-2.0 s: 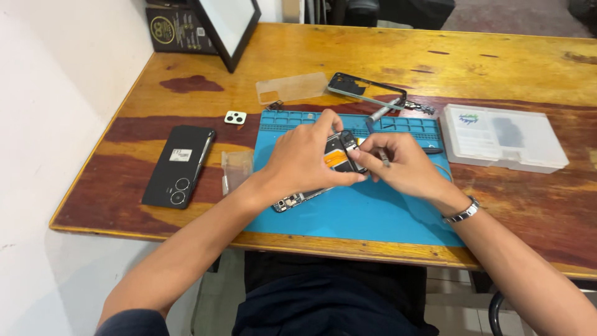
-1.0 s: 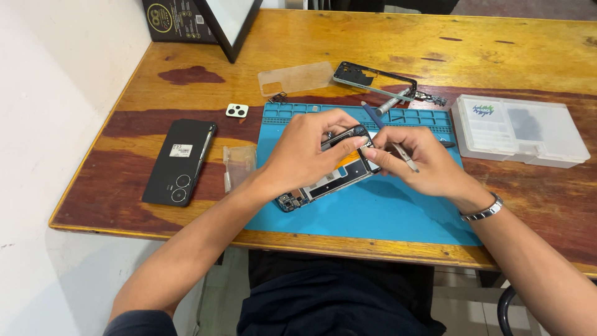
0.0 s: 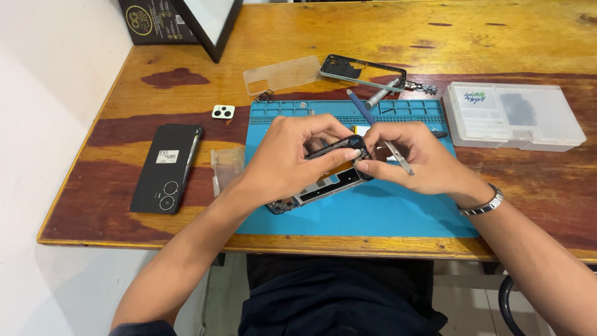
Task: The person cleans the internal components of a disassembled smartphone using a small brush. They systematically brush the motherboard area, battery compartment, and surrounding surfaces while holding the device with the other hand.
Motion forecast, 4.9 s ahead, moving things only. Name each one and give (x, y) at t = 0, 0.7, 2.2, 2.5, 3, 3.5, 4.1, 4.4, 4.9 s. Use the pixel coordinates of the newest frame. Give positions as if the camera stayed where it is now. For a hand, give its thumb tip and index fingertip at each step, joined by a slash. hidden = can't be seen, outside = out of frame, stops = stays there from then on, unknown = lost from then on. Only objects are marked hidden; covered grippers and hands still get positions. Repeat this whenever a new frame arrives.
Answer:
opened smartphone chassis: (322, 177) (323, 176) (319, 173) (320, 173) (318, 167) (317, 168) stops
blue-tipped metal tweezers: (380, 132) (382, 133) (385, 144) (385, 144) (387, 126) (378, 134) (380, 133) (380, 129) (383, 127)
left hand: (353, 155)/(349, 145) (355, 153)/(357, 132) (353, 152)/(335, 136) (357, 154)/(342, 135) (331, 120)/(338, 117) (337, 126)/(335, 120) (329, 123)/(328, 111) (335, 132)/(332, 117) (341, 131)/(328, 117)
right hand: (361, 168)/(367, 165) (359, 167)/(366, 165) (359, 169)/(367, 167) (358, 177)/(365, 167) (353, 159)/(363, 135) (353, 164)/(354, 134) (346, 156)/(360, 141) (350, 150)/(359, 143) (351, 150)/(359, 143)

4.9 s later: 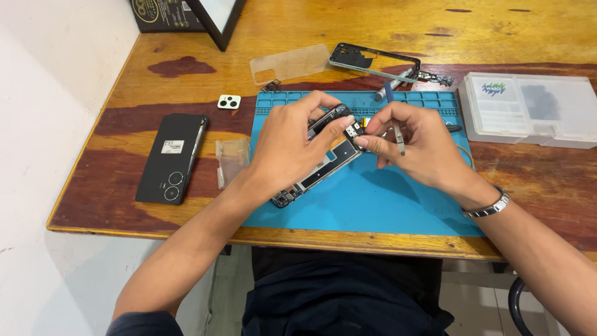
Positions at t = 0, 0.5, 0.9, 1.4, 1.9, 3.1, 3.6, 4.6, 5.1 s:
opened smartphone chassis: (320, 159) (320, 159) (318, 162) (322, 159) (324, 158) (336, 149) (334, 148) (327, 157) (296, 184)
blue-tipped metal tweezers: (395, 119) (388, 122) (385, 122) (388, 119) (388, 118) (409, 110) (412, 109) (399, 122) (397, 125)
left hand: (350, 122)/(337, 108) (352, 123)/(339, 117) (355, 127)/(337, 120) (349, 122)/(342, 117) (350, 121)/(343, 118) (355, 125)/(354, 118) (355, 124)/(354, 112) (353, 133)/(351, 118) (341, 167)/(339, 150)
right hand: (360, 142)/(368, 135) (360, 142)/(360, 142) (360, 143)/(360, 145) (362, 139)/(359, 141) (363, 142)/(360, 140) (379, 146)/(381, 136) (375, 142)/(380, 130) (367, 155)/(369, 145) (365, 152)/(368, 140)

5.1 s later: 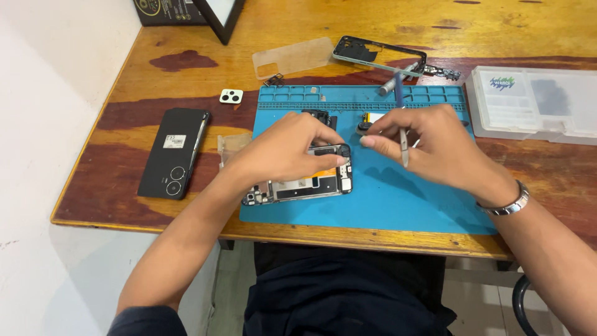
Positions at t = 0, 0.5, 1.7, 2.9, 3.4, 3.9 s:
opened smartphone chassis: (298, 179) (301, 177) (307, 172) (304, 167) stops
blue-tipped metal tweezers: (401, 119) (420, 93) (438, 71) (429, 110) stops
silver precision screwdriver: (395, 81) (395, 81) (395, 81) (402, 39) (417, 45) (410, 57)
left hand: (344, 162)/(342, 145) (349, 175)/(348, 151) (348, 189)/(337, 167) (351, 183)/(341, 137) (355, 87)/(353, 76) (356, 108)/(347, 96)
right hand: (369, 147)/(371, 135) (382, 118)/(391, 111) (438, 110)/(411, 92) (400, 31)/(402, 7) (404, 44)/(412, 8) (403, 50)/(413, 16)

